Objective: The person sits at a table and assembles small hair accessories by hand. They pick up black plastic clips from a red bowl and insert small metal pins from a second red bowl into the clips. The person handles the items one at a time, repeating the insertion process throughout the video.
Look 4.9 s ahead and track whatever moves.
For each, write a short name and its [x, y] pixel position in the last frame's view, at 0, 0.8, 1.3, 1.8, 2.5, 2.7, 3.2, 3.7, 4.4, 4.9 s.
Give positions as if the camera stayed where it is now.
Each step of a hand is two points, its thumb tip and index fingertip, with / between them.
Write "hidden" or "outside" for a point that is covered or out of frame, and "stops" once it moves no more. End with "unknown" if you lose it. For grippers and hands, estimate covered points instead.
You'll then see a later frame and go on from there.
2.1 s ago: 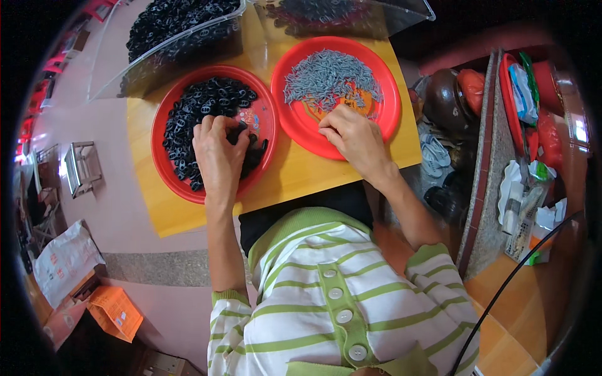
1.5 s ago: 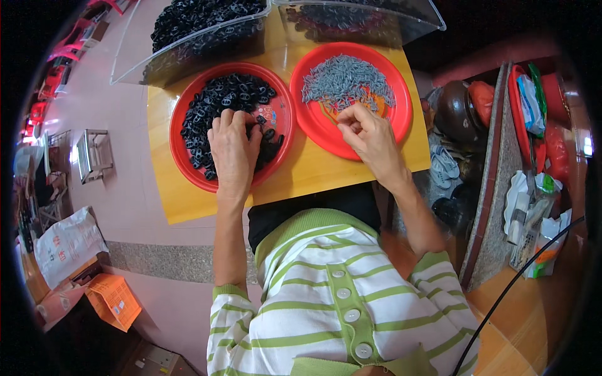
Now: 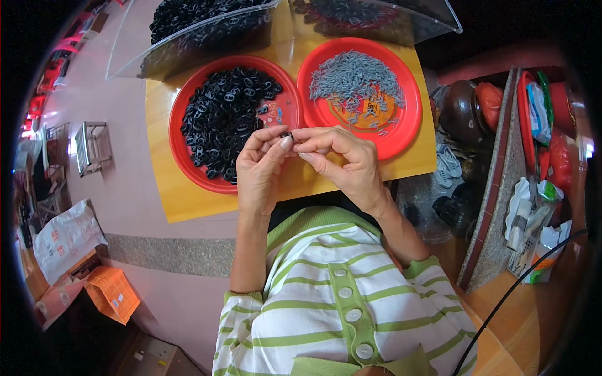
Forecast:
black plastic clip: [286, 136] [294, 144] [296, 141] [286, 147] [274, 156] [275, 157] [274, 155] [273, 142] [278, 140] [274, 138]
small metal pin: [293, 143] hidden hidden [300, 146] [282, 157] [283, 157] [282, 155] [282, 137] [286, 140] [281, 135]
black plastic clip: hidden hidden hidden hidden [274, 132] [271, 130] [278, 126] [290, 128] [295, 135] [290, 131]
left hand: [283, 140]/[282, 128] [288, 147]/[297, 138] [292, 145]/[300, 140] unknown
right hand: [309, 156]/[307, 147] [310, 139]/[307, 135] [310, 143]/[307, 139] [310, 144]/[307, 139] [287, 133]/[286, 124] [282, 134]/[278, 126] [285, 134]/[284, 124] [303, 132]/[298, 122] [304, 133]/[296, 125] [299, 134]/[294, 122]

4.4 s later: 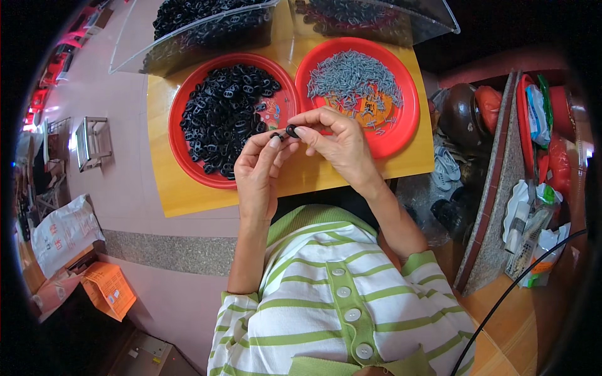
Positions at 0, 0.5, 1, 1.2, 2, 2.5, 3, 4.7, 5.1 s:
black plastic clip: [276, 136] [271, 133] [272, 133] [273, 133] [278, 133] [282, 131] [279, 134] [283, 143] [371, 46]
black plastic clip: [292, 131] [287, 127] [285, 125] [282, 126] [283, 127] [285, 127] [282, 132] [286, 142] [372, 44]
left hand: [273, 139]/[279, 132] [268, 137]/[273, 130] [270, 138]/[274, 131] [271, 138]/[275, 131] [276, 139]/[282, 127] [282, 137]/[284, 124] [263, 136]/[273, 131] [273, 149]/[271, 134] [253, 124]/[252, 110]
right hand: [301, 129]/[294, 121] [296, 129]/[291, 118] [296, 127]/[289, 118] [293, 128]/[288, 119] [294, 130]/[289, 121] [296, 130]/[290, 123] [286, 146]/[285, 123] [289, 150]/[288, 136] [375, 56]/[377, 43]

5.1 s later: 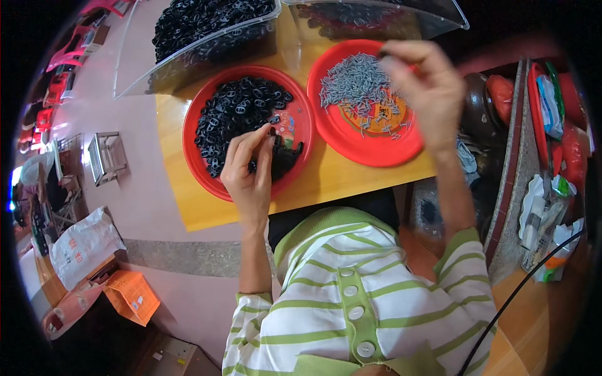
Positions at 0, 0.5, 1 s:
left hand: [268, 141]/[266, 126] [272, 125]/[268, 118] [296, 138]/[292, 135]
right hand: [387, 66]/[388, 51] [391, 62]/[390, 54] [370, 138]/[369, 134]

